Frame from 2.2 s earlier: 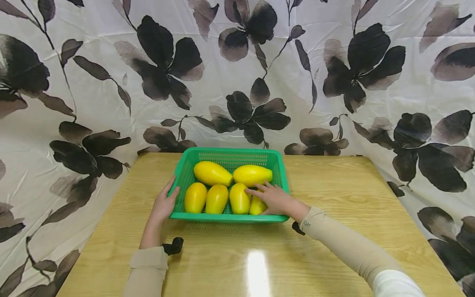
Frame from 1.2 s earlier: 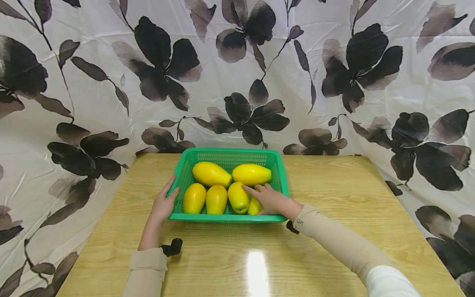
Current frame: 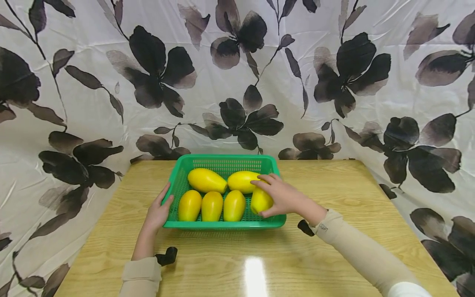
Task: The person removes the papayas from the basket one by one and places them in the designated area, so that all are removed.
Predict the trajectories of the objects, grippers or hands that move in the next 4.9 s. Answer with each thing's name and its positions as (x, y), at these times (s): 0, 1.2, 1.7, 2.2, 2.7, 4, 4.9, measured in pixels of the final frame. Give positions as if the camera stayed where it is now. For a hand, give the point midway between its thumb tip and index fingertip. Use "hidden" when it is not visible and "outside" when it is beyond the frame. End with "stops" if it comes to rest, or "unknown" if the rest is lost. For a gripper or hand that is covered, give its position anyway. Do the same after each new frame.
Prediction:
yellow papaya: (262, 200) (292, 193) (300, 194) (302, 196) (297, 201) (295, 208) (295, 209)
right hand: (248, 197) (278, 195) (286, 194) (288, 197) (284, 200) (282, 208) (281, 208)

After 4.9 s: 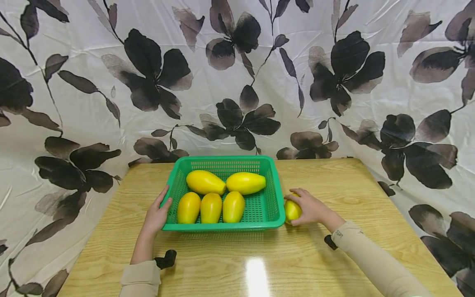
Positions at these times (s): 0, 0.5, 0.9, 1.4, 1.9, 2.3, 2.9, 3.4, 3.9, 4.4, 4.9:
right hand: (280, 208) (280, 203) (281, 200) (281, 194) (274, 186) (269, 185) (255, 183) (243, 187) (236, 189) (229, 185) (228, 185)

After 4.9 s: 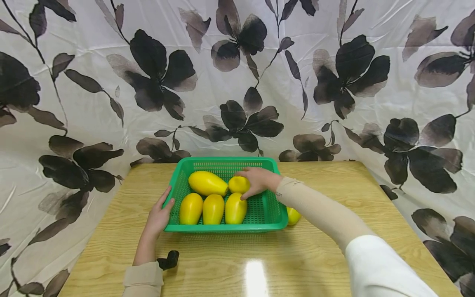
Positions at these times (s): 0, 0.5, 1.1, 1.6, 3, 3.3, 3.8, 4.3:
right hand: (231, 186) (234, 184) (231, 184) (232, 183) (233, 180) (232, 178) (235, 180) (244, 181)

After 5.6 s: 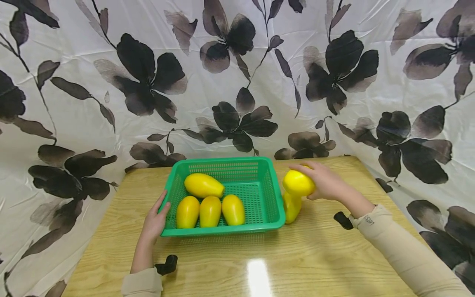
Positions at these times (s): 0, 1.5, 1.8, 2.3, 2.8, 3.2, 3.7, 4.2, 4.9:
large yellow papaya: (301, 182) (319, 202) (318, 204) (318, 204) (318, 205) (325, 204) stops
right hand: (291, 182) (309, 201) (308, 203) (308, 203) (305, 203) (301, 198) (290, 187) (270, 176) (230, 181)

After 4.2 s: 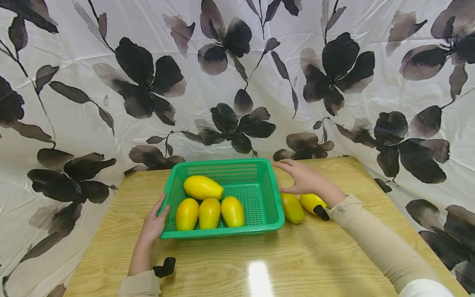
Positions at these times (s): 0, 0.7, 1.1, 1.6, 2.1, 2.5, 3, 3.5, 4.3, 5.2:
yellow papaya: (232, 212) (232, 212) (232, 212) (234, 219) (235, 222) (236, 225) (238, 215) (250, 198) (290, 200) (319, 229)
right hand: (268, 177) (229, 182) (215, 199) (213, 212) (213, 220) (214, 223) (216, 214) (226, 196) (268, 197) (299, 230)

